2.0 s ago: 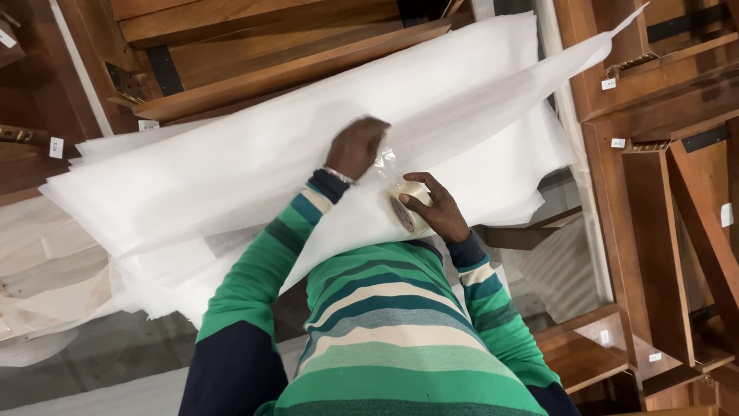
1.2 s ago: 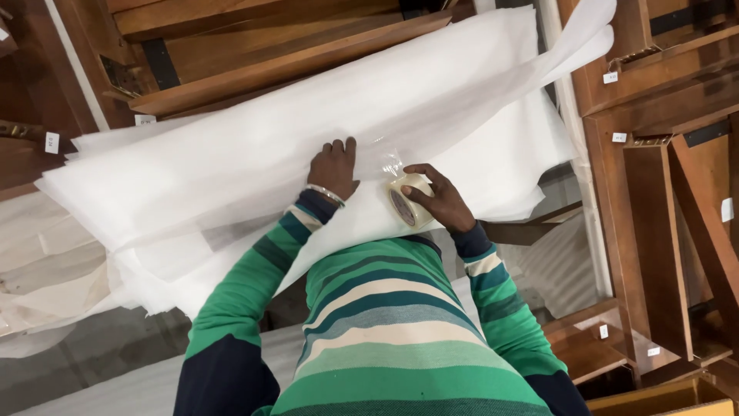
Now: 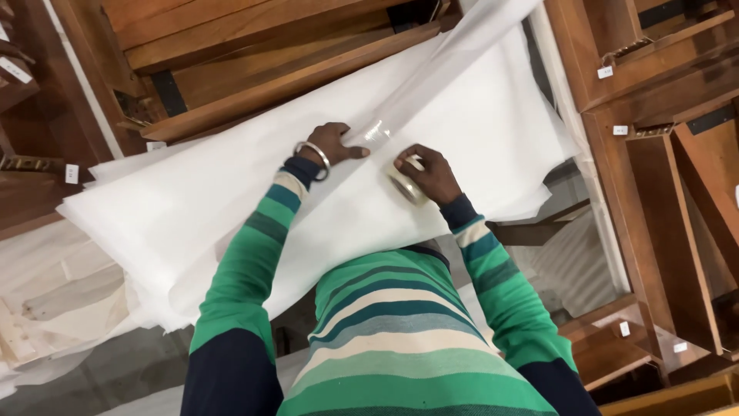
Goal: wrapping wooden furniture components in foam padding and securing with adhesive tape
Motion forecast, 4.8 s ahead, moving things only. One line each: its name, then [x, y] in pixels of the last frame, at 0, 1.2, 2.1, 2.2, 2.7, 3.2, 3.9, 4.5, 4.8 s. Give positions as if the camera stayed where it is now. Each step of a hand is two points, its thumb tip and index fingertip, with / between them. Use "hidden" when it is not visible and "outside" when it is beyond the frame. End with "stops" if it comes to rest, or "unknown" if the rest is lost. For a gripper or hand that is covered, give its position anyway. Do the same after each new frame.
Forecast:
clear packing tape roll: [410, 179] [411, 173] [454, 365] [462, 368] [301, 385] stops
foam-wrapped wooden leg: [352, 150] [368, 132] [343, 148] [337, 154] [334, 159] [313, 180] [318, 186] [342, 178] [332, 177]
left hand: [366, 152]/[343, 127] [397, 147]/[391, 135] [378, 147]/[358, 96] [371, 135]/[354, 90] [358, 162]/[375, 122] [320, 180]/[321, 155] [348, 207]/[329, 184] [205, 238]/[219, 249] [208, 228]/[215, 240]
right hand: [395, 162]/[399, 158] [398, 145]/[395, 148] [479, 259]/[498, 242] [483, 248]/[506, 224] [427, 157]/[452, 113] [405, 173]/[384, 149] [376, 172]/[366, 151] [214, 213]/[218, 194] [219, 232]/[217, 217]

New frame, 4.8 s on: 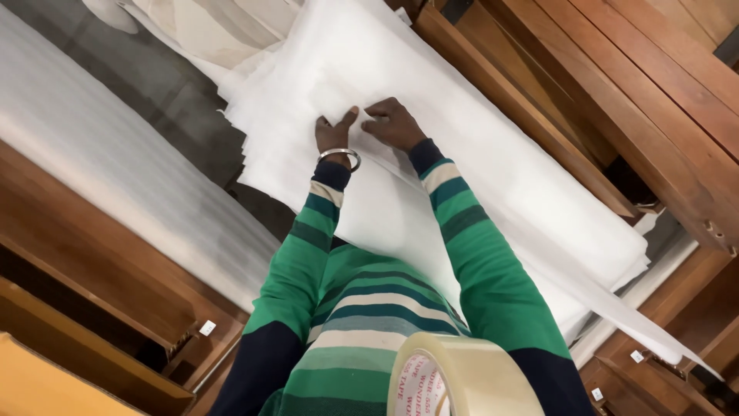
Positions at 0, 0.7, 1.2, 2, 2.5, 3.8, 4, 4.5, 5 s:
clear packing tape roll: [464, 387] [464, 387] [464, 387] [454, 315] [368, 121] [384, 123] [389, 120] [539, 243] [592, 293]
foam-wrapped wooden leg: [462, 202] [466, 208] [508, 237] [458, 198] [439, 194] [459, 174] [490, 183] [497, 209] [515, 222]
left hand: [355, 109]/[338, 116] [359, 134]/[361, 119] [390, 170]/[379, 142] [387, 147]/[367, 114] [391, 162]/[372, 126] [380, 144]/[357, 89] [393, 150]/[379, 83] [402, 154]/[394, 92] [463, 217]/[455, 151]
right hand: [362, 125]/[368, 112] [364, 136]/[372, 108] [398, 162]/[387, 146] [454, 266]/[464, 258] [343, 96]/[358, 97] [361, 101]/[375, 75] [372, 110]/[371, 82] [523, 260]/[524, 231] [584, 296]/[587, 292]

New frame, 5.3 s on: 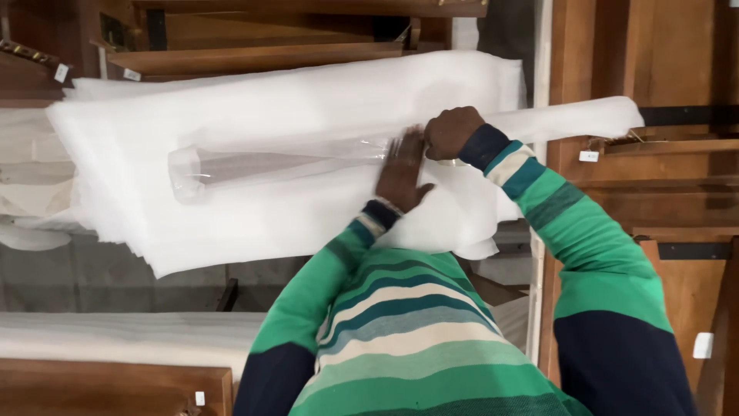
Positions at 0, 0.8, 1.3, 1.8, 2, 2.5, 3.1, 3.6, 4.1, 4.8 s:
clear packing tape roll: [445, 144] [453, 129] [453, 129] [453, 129] [453, 129] [453, 129] [453, 129] [453, 129] [453, 129] [482, 115]
foam-wrapped wooden leg: [341, 156] [352, 161] [348, 165] [359, 162] [356, 162] [348, 161] [345, 163] [331, 166] [324, 160] [324, 153]
left hand: [437, 185]/[421, 134] [436, 154]/[418, 132] [440, 158]/[420, 132] [442, 158]/[421, 131] [443, 158]/[422, 131] [444, 158]/[424, 133] [447, 157]/[423, 128] [469, 164]/[411, 123] [460, 141]/[400, 123] [459, 143]/[404, 117]
right hand: [429, 152]/[441, 148] [484, 120]/[494, 125] [518, 110]/[518, 106] [609, 88]/[614, 88] [546, 122]/[561, 138] [520, 113]/[523, 106] [460, 152]/[483, 115] [471, 167]/[467, 125] [477, 158]/[454, 136] [470, 116]/[457, 119]

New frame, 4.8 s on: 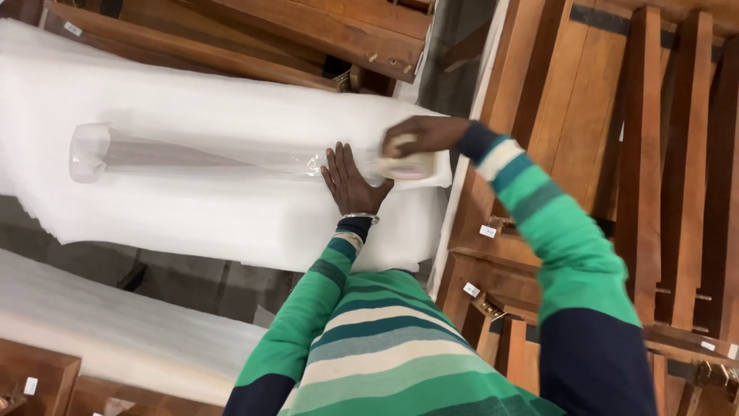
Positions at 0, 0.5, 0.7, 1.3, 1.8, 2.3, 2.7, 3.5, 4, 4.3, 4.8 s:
clear packing tape roll: [408, 158] [465, 167] [459, 168] [435, 176] [440, 183] [442, 193] [466, 177] [566, 198] hidden hidden hidden
foam-wrapped wooden leg: [256, 159] [255, 157] [242, 163] [233, 165] [222, 164] [222, 157] [223, 172] [217, 178] [215, 232] [175, 242] [77, 321]
left hand: [391, 180]/[344, 145] [390, 183]/[360, 138] [442, 192]/[432, 144] [338, 179]/[351, 162] [366, 203]/[378, 145] [427, 174]/[418, 168] [418, 171]/[421, 146] [357, 203]/[330, 193] [311, 188]/[299, 202] [278, 201]/[281, 213] [200, 262]/[217, 239]
right hand: [394, 157]/[385, 156] [444, 172]/[446, 167] [442, 173]/[440, 170] [420, 182]/[419, 179] [421, 189]/[425, 176] [425, 174]/[427, 170] [459, 174]/[459, 166] [548, 202]/[584, 167] [381, 241]/[376, 187] [366, 226]/[354, 196] [351, 218]/[346, 194]

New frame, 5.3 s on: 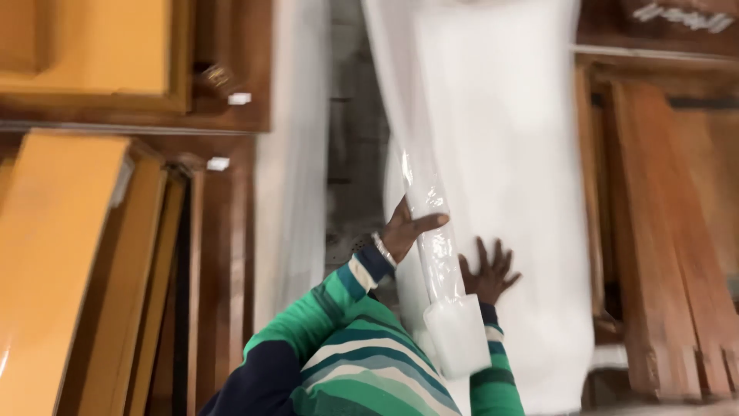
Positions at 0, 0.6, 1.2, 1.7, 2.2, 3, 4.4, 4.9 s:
foam-wrapped wooden leg: [418, 162] [20, 152] outside outside hidden hidden hidden hidden
left hand: [446, 220]/[437, 186] [109, 245]/[23, 196] outside outside [358, 207]/[345, 175] [432, 159]/[401, 143] unknown
right hand: [461, 259]/[480, 240] [403, 223]/[423, 212] [397, 225]/[417, 216] [396, 219]/[416, 206] [433, 214]/[457, 197] [477, 230]/[496, 216] [442, 334]/[447, 327] [428, 368]/[434, 369]

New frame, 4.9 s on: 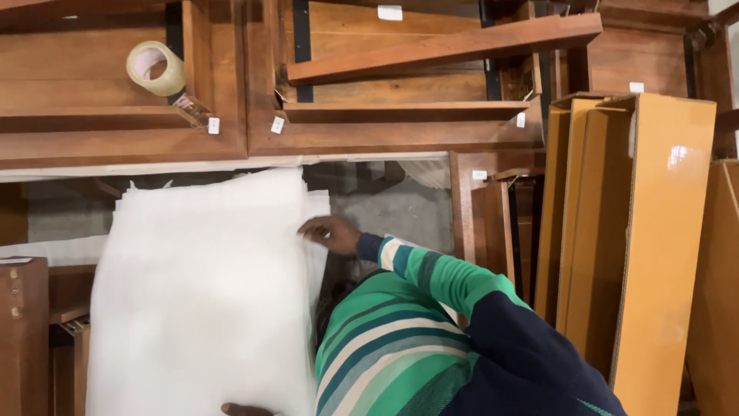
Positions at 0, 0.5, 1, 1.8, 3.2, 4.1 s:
tapered wooden leg with bolts: [445, 49] [438, 77] [493, 82] outside outside outside
white foam sheet: [202, 335] [202, 335] [202, 335] [202, 335] [202, 335] outside
right hand: [308, 238]/[300, 234] [423, 86]/[437, 85] [495, 65]/[487, 59] [186, 333]/[182, 326] outside [233, 315]/[199, 327]

